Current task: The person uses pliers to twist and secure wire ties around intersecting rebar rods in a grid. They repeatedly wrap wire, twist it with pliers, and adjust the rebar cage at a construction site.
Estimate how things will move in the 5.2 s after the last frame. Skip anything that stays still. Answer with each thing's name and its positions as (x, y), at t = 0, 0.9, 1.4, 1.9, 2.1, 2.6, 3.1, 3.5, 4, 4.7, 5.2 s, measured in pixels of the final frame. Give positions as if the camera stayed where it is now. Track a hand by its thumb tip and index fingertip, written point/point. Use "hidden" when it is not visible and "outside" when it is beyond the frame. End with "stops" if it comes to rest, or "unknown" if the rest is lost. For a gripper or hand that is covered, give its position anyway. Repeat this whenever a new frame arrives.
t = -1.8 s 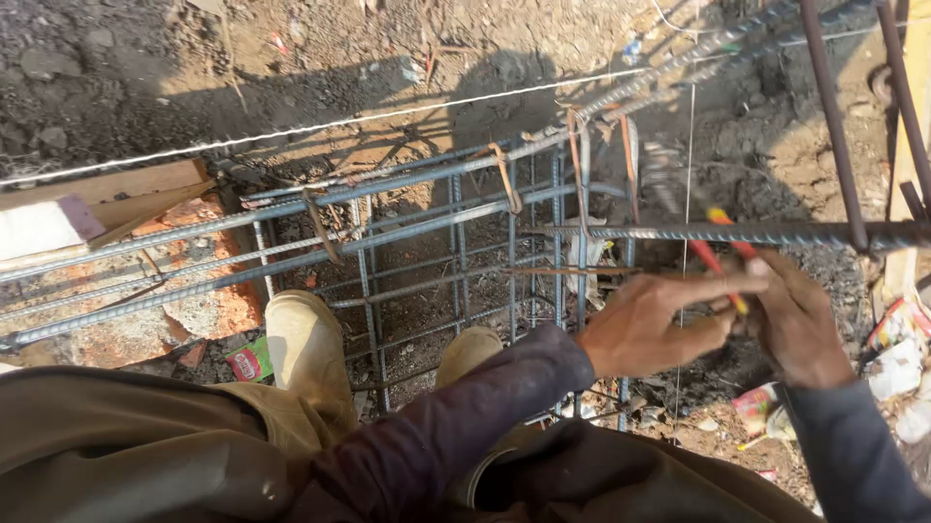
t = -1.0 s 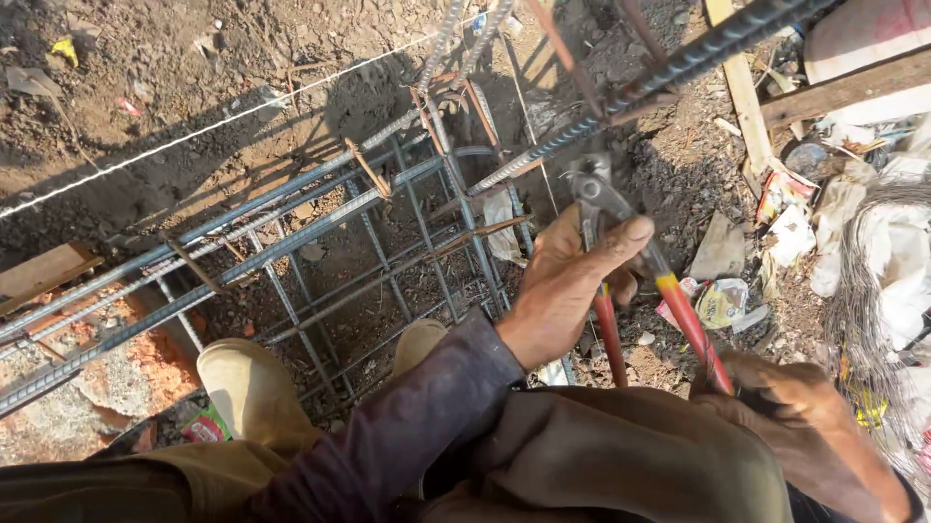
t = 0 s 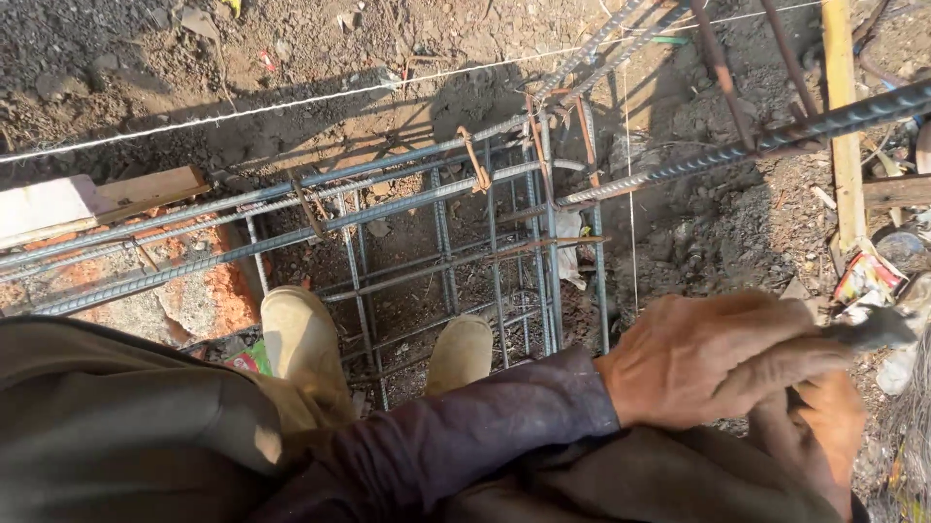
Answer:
red-handled pliers: (855, 337) (826, 305) (851, 377) (820, 393) (873, 362) (907, 333) (869, 371) (866, 350) (868, 361) (808, 351) (808, 351)
left hand: (813, 367)/(817, 353) (743, 351)/(785, 327) (754, 358)/(782, 342) (756, 351)/(769, 324) (736, 324)/(747, 320) (760, 335)/(763, 318) (741, 266)/(702, 268) (752, 307)/(709, 309) (734, 352)/(711, 351) (560, 297)/(552, 313) (484, 218)/(488, 194)
right hand: (754, 365)/(770, 357) outside/(899, 311) outside/(890, 342) outside/(930, 372) outside outside outside outside (901, 310)/(859, 310) (770, 304)/(744, 292) (601, 209)/(602, 210)

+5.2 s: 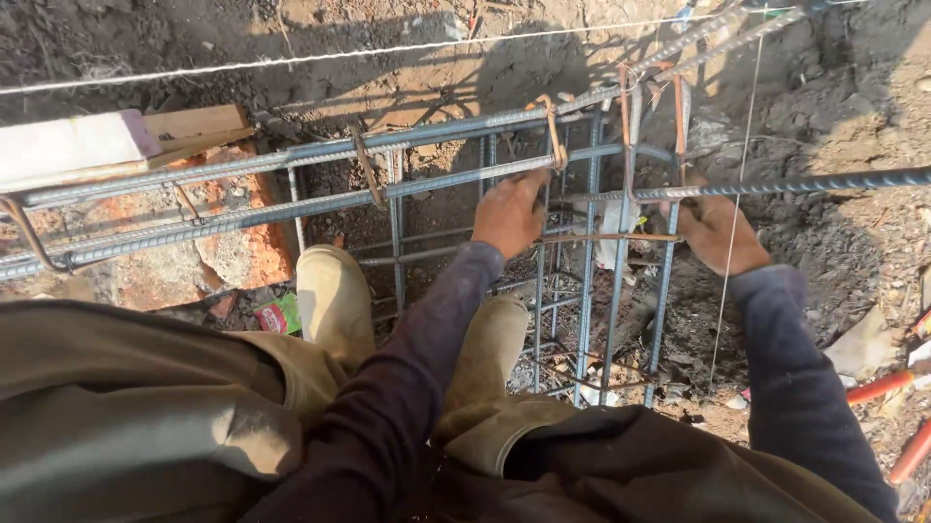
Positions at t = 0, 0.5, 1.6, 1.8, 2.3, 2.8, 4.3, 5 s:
left hand: (536, 207)/(543, 180) (541, 197)/(542, 172) (559, 187)/(539, 178) (558, 197)/(566, 167) (570, 196)/(594, 167) (569, 202)/(600, 144) (589, 203)/(602, 163) (596, 201)/(601, 136)
right hand: (669, 207)/(668, 208) (601, 200)/(599, 182) (609, 186)/(614, 189) (608, 187)/(613, 188) (610, 188)/(609, 189) (620, 193)/(619, 190) (614, 212)/(624, 179) (616, 202)/(618, 193)

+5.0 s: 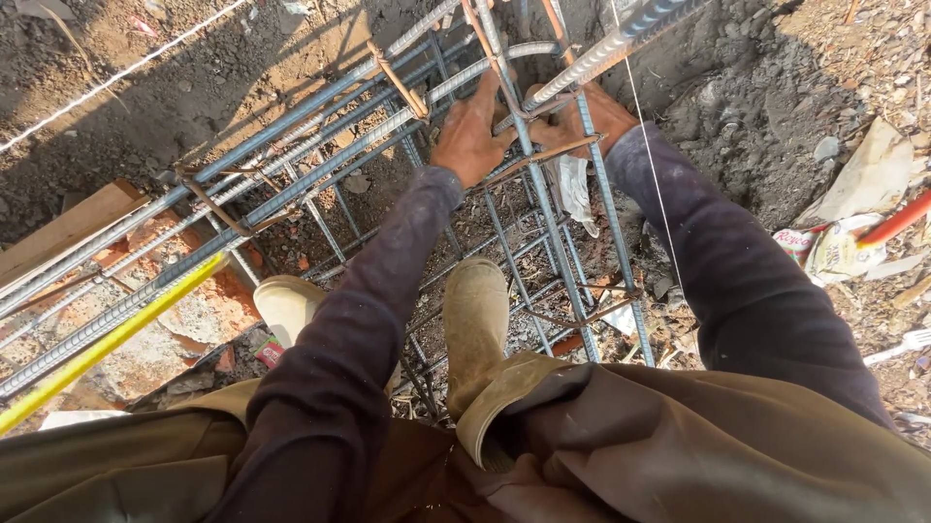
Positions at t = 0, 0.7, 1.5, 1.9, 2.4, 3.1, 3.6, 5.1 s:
yellow tape measure: (116, 341) (116, 341) (116, 341) (116, 341) (230, 346) (251, 300) (253, 275) (299, 260)
left hand: (514, 138)/(491, 65) (509, 132)/(506, 95) (489, 148)/(496, 147) (491, 184)/(485, 173) (394, 236)/(379, 217) (478, 168)/(476, 167) (490, 141)/(495, 117) (505, 138)/(509, 94)
right hand: (536, 130)/(539, 118) (548, 141)/(546, 142) (529, 140)/(539, 132) (534, 143)/(535, 134) (539, 140)/(549, 151) (540, 135)/(554, 143) (535, 138)/(539, 130) (553, 131)/(563, 123)

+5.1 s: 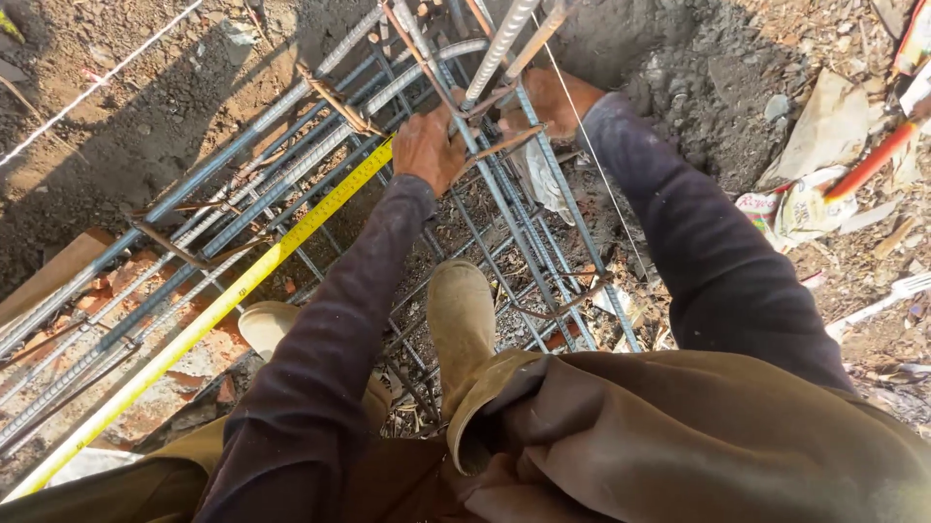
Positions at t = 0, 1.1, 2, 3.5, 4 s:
red-handled pliers: (884, 153) (884, 153) (908, 123) (623, 97) (614, 90)
yellow tape measure: (225, 302) (234, 312) (262, 283) (231, 299) (229, 303)
right hand: (502, 131)/(512, 120) (506, 118)/(499, 95) outside (596, 139)/(580, 112) (578, 127)/(576, 119)

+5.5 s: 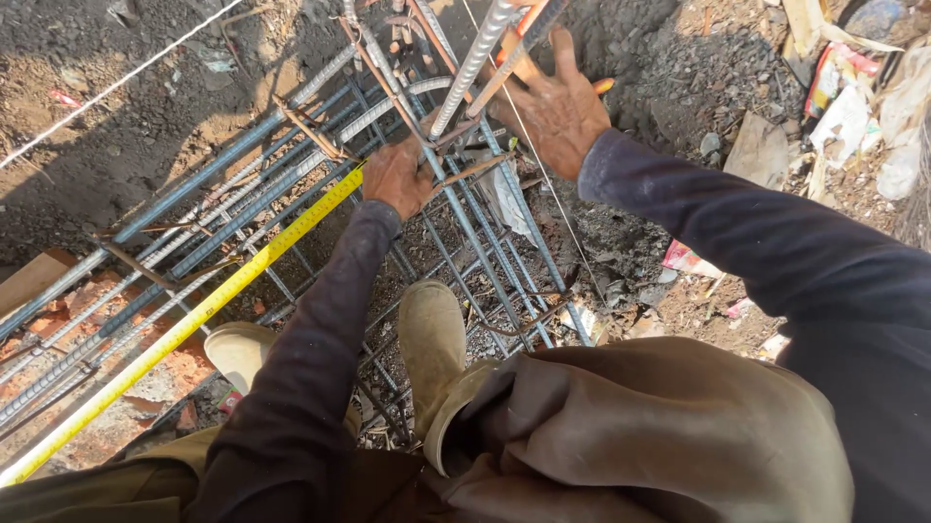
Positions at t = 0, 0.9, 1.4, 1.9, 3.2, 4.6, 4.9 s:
red-handled pliers: (538, 84) (558, 72) (522, 50) (531, 43) (527, 61) (536, 82) (522, 124)
yellow tape measure: (196, 318) (193, 314) (189, 316) (188, 327) (198, 315) (97, 403) hidden
left hand: (420, 170)/(423, 136) (433, 164)/(431, 129) (418, 158)/(423, 108) (423, 170)/(411, 120) (424, 169)/(433, 125) (418, 165)/(423, 153) (424, 168)/(427, 161)
right hand: (529, 109)/(493, 95) (538, 96)/(558, 81) (517, 71)/(535, 64) (541, 71)/(525, 56) (541, 87)/(500, 84) (498, 109)/(485, 63) (543, 142)/(534, 134)

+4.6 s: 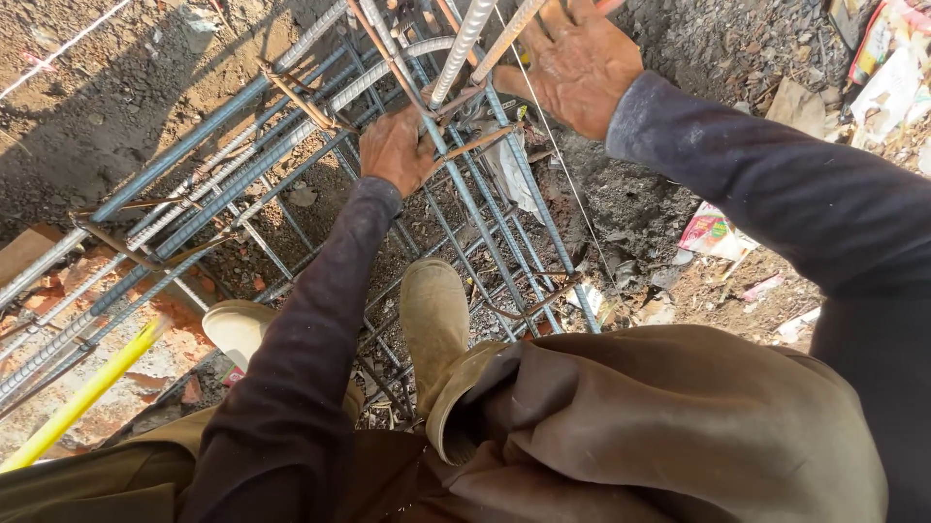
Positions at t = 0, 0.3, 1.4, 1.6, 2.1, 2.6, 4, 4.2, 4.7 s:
red-handled pliers: (545, 51) (529, 98) (542, 145) (526, 116) (527, 115) (514, 76) (540, 100) (541, 141) (529, 92)
left hand: (419, 142)/(423, 128) (425, 145)/(428, 138) (420, 131)/(433, 84) (429, 134)/(436, 86) (431, 140)/(431, 93) (429, 142)/(427, 88) (431, 143)/(424, 84) (431, 151)/(429, 87) (428, 140)/(427, 77)
right hand: (503, 81)/(489, 29) (552, 117)/(542, 109) (537, 105)/(532, 105) (526, 128)/(534, 93) (524, 68)/(543, 83) (525, 75)/(517, 41) (557, 105)/(580, 85) (539, 119)/(579, 138) (547, 97)/(551, 49)

